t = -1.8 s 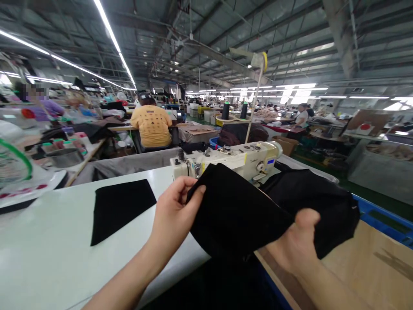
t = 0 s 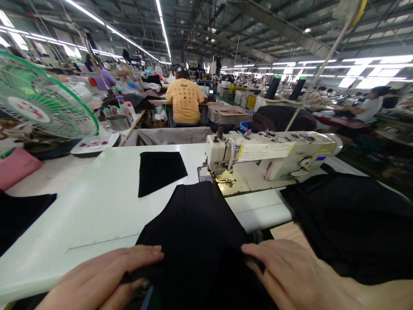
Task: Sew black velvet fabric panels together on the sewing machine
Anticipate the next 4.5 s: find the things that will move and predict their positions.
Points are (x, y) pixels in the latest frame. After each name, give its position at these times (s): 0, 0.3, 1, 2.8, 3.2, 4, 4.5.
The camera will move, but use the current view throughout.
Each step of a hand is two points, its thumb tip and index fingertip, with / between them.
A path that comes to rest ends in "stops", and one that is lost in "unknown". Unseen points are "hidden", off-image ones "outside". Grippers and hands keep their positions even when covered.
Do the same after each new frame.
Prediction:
black velvet panel: (197, 237) (198, 229) (197, 216) (224, 203) (194, 208) (197, 214) (195, 217)
right hand: (268, 261)/(245, 252) (236, 223)/(240, 235) (224, 197)/(227, 199) (260, 187)/(261, 189) (240, 229)/(239, 232) (230, 229)/(224, 232) (232, 233)/(222, 231)

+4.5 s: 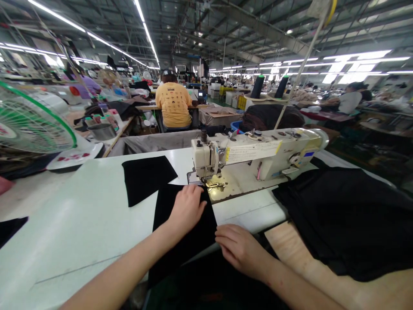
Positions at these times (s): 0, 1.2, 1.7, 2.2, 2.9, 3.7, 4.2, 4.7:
black velvet panel: (181, 232) (171, 175) (152, 173) stops
black velvet panel: hidden hidden hidden (361, 194) (288, 262) (210, 251) (182, 235) (188, 250)
left hand: (204, 204)/(205, 200) (196, 190)/(199, 180) (170, 186)/(175, 179) (193, 203)/(203, 195) (251, 201)/(240, 203) (164, 244)/(164, 231) unknown
right hand: (223, 245)/(212, 243) (222, 213)/(216, 206) (324, 218)/(326, 217) (394, 195)/(387, 197) (355, 234)/(316, 223) (249, 248)/(245, 229) (357, 243)/(322, 229) (232, 243)/(228, 249)

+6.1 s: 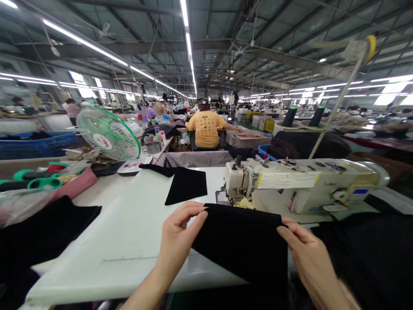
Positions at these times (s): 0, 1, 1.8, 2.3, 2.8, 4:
black velvet panel: (242, 241) (241, 233) (230, 237) (211, 262) (213, 247) (211, 205)
right hand: (277, 228)/(278, 233) (283, 225)/(282, 223) (278, 231)/(276, 222) (251, 285)/(249, 284) (255, 271)/(249, 275) (242, 230)/(236, 231)

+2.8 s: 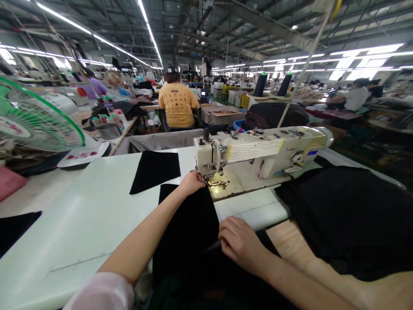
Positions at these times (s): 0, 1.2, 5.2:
black velvet panel: (186, 228) (181, 188) (169, 198)
left hand: (207, 181)/(204, 181) (206, 211)/(211, 208) unknown
right hand: (225, 239)/(220, 244) (214, 206)/(208, 208) (227, 241)/(222, 207)

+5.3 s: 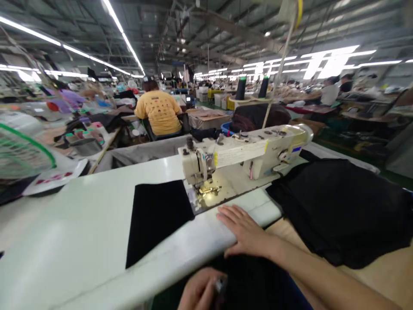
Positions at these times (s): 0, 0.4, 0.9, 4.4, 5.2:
small metal bobbin case: hidden (225, 235) (240, 256) hidden hidden
right hand: (224, 255)/(217, 220) (237, 237)/(230, 231) (244, 246)/(244, 246) (231, 213)/(228, 210) (225, 221)/(221, 219)

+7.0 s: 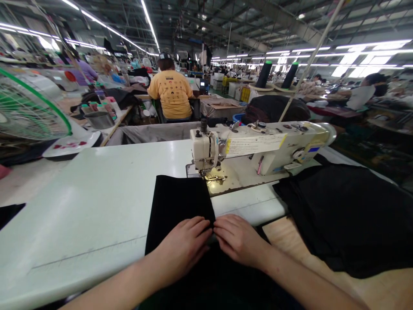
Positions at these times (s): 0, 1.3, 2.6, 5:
black velvet panel: (179, 211) (172, 169) (167, 201) hidden
left hand: (206, 241)/(214, 231) (197, 190)/(198, 176) (186, 162)/(186, 166) (184, 190)/(188, 185)
right hand: (218, 237)/(211, 235) (211, 202)/(205, 198) (201, 215)/(196, 202) (379, 182)/(369, 176)

